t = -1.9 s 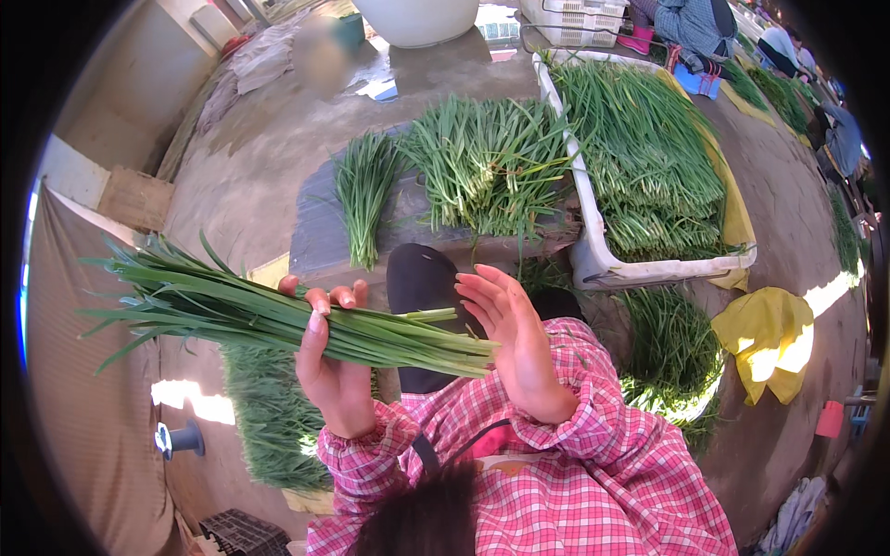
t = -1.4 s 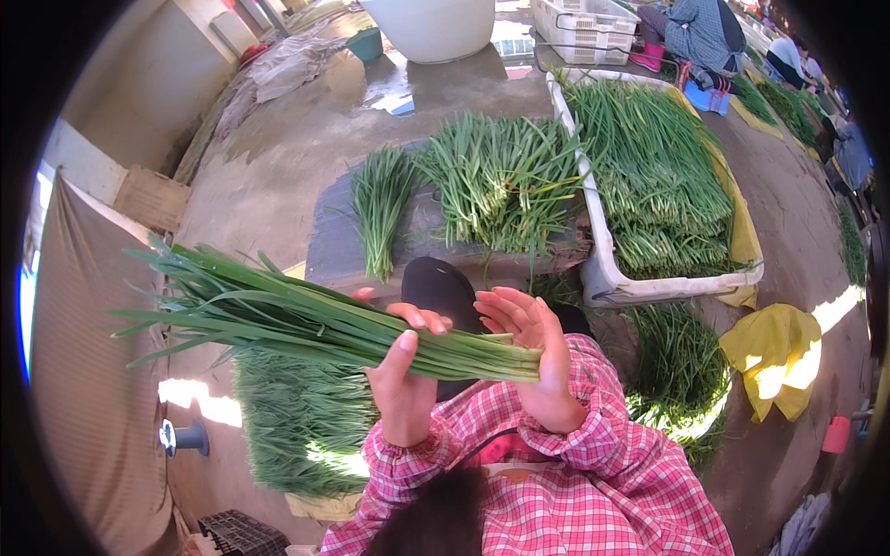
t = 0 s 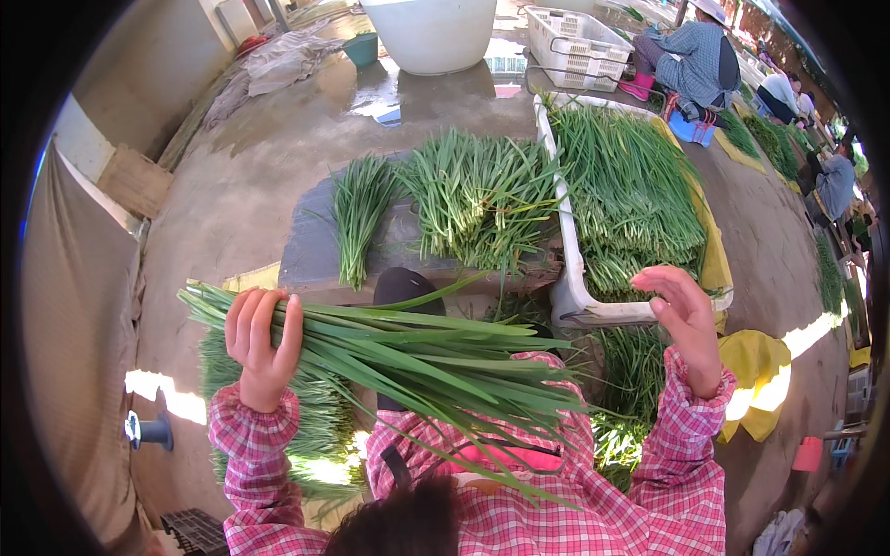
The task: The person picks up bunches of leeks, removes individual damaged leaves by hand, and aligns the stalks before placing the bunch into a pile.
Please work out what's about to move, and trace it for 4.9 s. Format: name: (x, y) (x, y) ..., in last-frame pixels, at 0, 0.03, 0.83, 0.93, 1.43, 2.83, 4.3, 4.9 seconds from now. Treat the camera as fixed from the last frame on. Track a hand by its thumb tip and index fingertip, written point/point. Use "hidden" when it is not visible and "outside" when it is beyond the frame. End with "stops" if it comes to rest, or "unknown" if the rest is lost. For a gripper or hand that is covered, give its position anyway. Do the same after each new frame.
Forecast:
thick bunch of green leeks: (382, 354) (382, 357) (375, 403) (377, 403) (374, 392) (372, 460) (344, 405) (292, 355)
left hand: (285, 309)/(292, 296) (283, 309)/(294, 301) (244, 330)/(253, 338) (246, 329)/(255, 336) (265, 327)/(280, 332) (200, 367)/(206, 389) (231, 367)/(223, 367) (241, 369)/(220, 361)
right hand: (648, 305)/(643, 274) (640, 312)/(632, 276) (559, 390)/(548, 363) (568, 385)/(559, 359) (523, 381)/(521, 367) (564, 356)/(546, 348) (566, 357)/(560, 349) (622, 396)/(625, 381)

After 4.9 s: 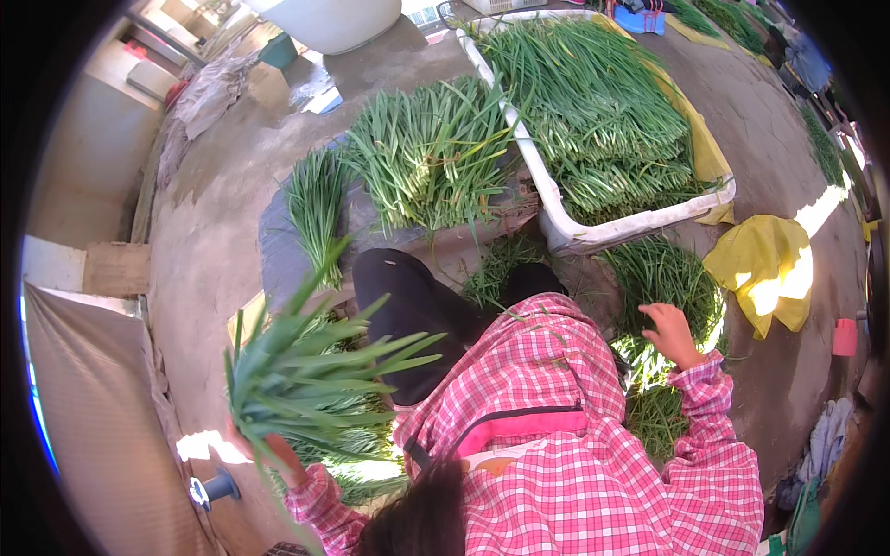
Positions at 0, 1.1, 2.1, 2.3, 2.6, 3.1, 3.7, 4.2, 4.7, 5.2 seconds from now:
thick bunch of green leeks: (292, 382) (268, 225) (294, 240) (294, 240) (281, 233) hidden hidden hidden hidden hidden
left hand: (251, 415)/(230, 415) (288, 242)/(286, 249) (298, 252)/(296, 259) (301, 251)/(298, 258) (284, 239)/(272, 235) unknown
right hand: (641, 323)/(640, 305) (650, 367)/(641, 364) (643, 367)/(641, 365) (644, 369)/(641, 366) (649, 369)/(647, 367) (635, 362)/(635, 352) (643, 391)/(642, 381) (626, 395)/(623, 388) (617, 397)/(617, 389) (616, 397)/(618, 391)

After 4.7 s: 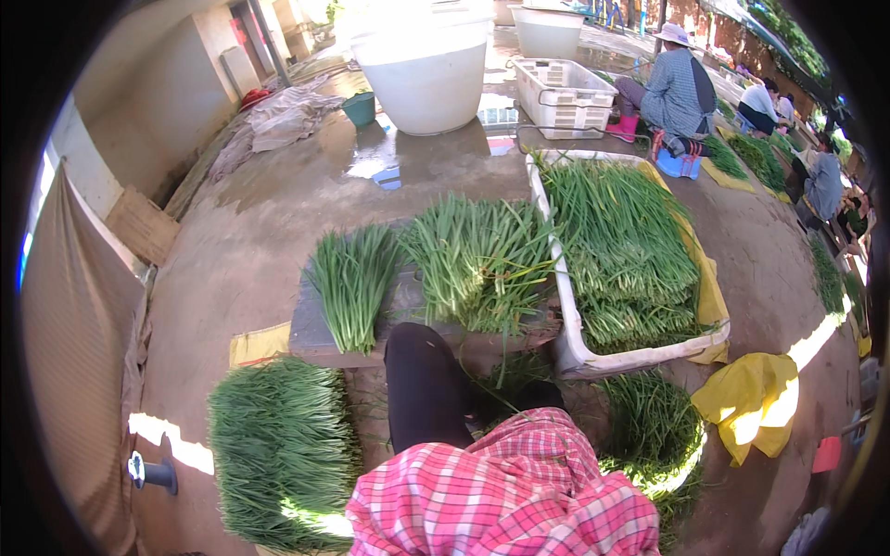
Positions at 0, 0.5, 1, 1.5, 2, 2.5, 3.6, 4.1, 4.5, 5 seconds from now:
thin bunch of green leeks: hidden hidden hidden hidden hidden (493, 248) (495, 219) (581, 163) (498, 277) (424, 342)
right hand: (592, 511)/(592, 504) (591, 509)/(594, 504) (559, 376)/(557, 371) (480, 278)/(502, 274) (488, 275)/(505, 270) (501, 265)/(509, 267) (530, 222)/(540, 223) (636, 248)/(618, 241) (565, 388)/(542, 379) (515, 433)/(487, 427)

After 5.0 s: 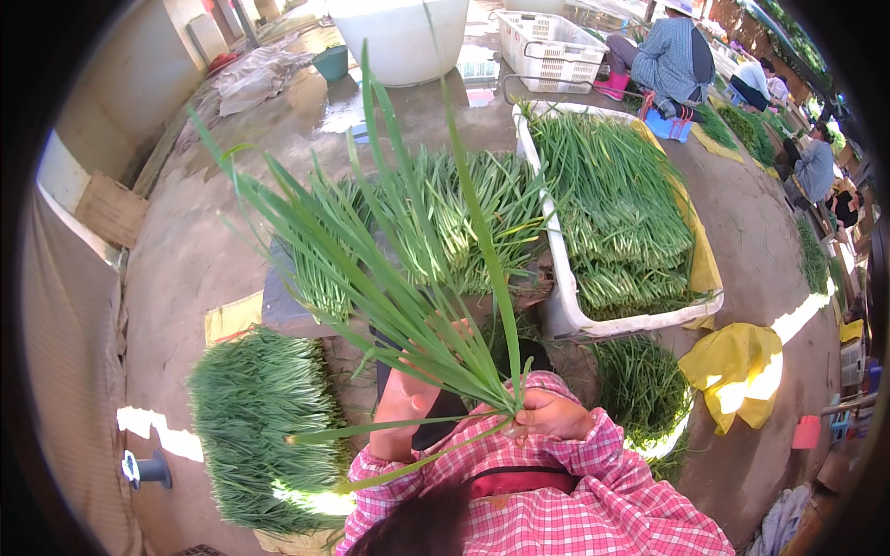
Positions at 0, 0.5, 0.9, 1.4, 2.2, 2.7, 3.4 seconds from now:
thin bunch of green leeks: (410, 313) (390, 340) (362, 327) (337, 333) (366, 358) (329, 384) (336, 371)
single damaged leek leaf: hidden hidden hidden (450, 344) (522, 290) (594, 333) hidden
left hand: (423, 402)/(437, 313) (424, 435)/(417, 326) (429, 396)/(414, 336) (411, 374)/(409, 355) (408, 374)/(408, 358) (315, 376)/(320, 361) (364, 364)/(366, 357)
right hand: (516, 414)/(484, 406) (494, 436)/(465, 437) (482, 443)/(456, 442) (470, 443)/(450, 408) (487, 402)/(468, 400) (546, 368)/(534, 370) (448, 398)/(451, 388)

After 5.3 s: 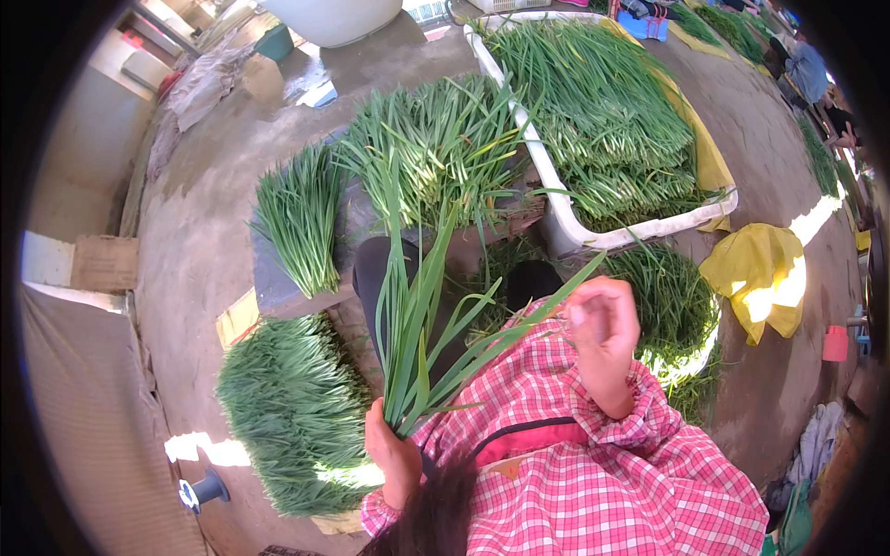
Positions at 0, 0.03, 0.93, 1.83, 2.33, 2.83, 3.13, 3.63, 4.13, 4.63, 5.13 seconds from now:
thin bunch of green leeks: (414, 341) (417, 341) (445, 344) (468, 347) (469, 355) (467, 364) (453, 369) (454, 367) (458, 365) (446, 372) (451, 368)
left hand: (396, 418)/(380, 397) (397, 419)/(380, 398) (405, 421)/(392, 400) (423, 433)/(408, 405) (425, 437)/(412, 407) (446, 441)/(411, 417) stops
right hand: (569, 317)/(585, 295) (583, 309)/(604, 288) (549, 336)/(539, 327) (568, 309)/(551, 293) (533, 354)/(521, 345) (529, 372)/(524, 368) (602, 287)/(596, 274) (554, 346)/(546, 335) (560, 359)/(546, 356) (576, 317)/(569, 318) (499, 311)/(489, 304)

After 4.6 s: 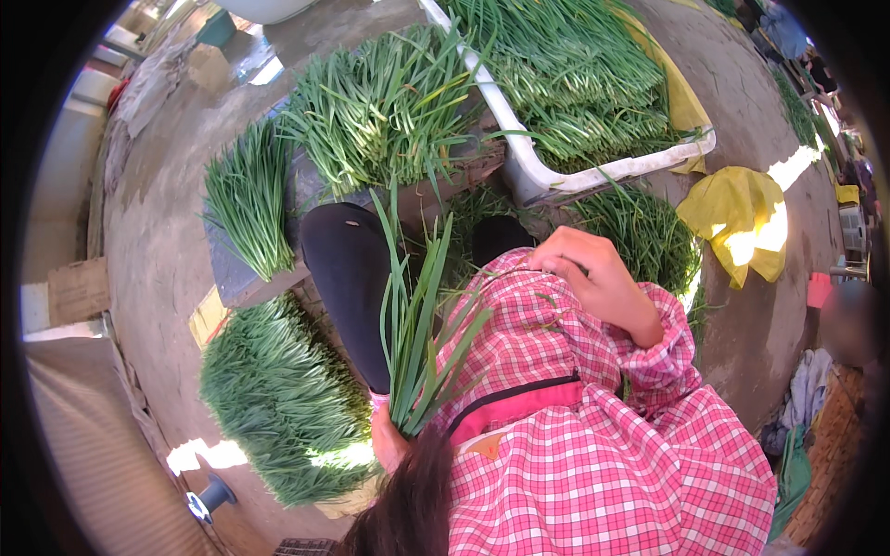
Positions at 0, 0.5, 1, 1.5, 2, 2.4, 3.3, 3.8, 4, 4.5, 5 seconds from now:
thin bunch of green leeks: (414, 341) (419, 335) (411, 341) (438, 345) (469, 340) (417, 322) (197, 230) (239, 216) (232, 217) hidden hidden
left hand: (430, 417)/(384, 399) (431, 418)/(384, 401) (428, 418)/(380, 404) (432, 421)/(394, 405) (428, 417)/(399, 398) (364, 409)/(346, 394) (218, 233)/(215, 239) (250, 208)/(239, 217) (235, 207)/(218, 208) (332, 185)/(323, 174) (348, 180)/(335, 166)
right hand: (549, 268)/(540, 269) (460, 269)/(448, 261) (466, 287)/(471, 283) (496, 294)/(487, 287) (540, 250)/(533, 251) (706, 240)/(692, 240) (662, 356)/(661, 351) (670, 335)/(667, 326) (638, 260)/(634, 251) (370, 144)/(395, 104) (403, 138)/(414, 103)

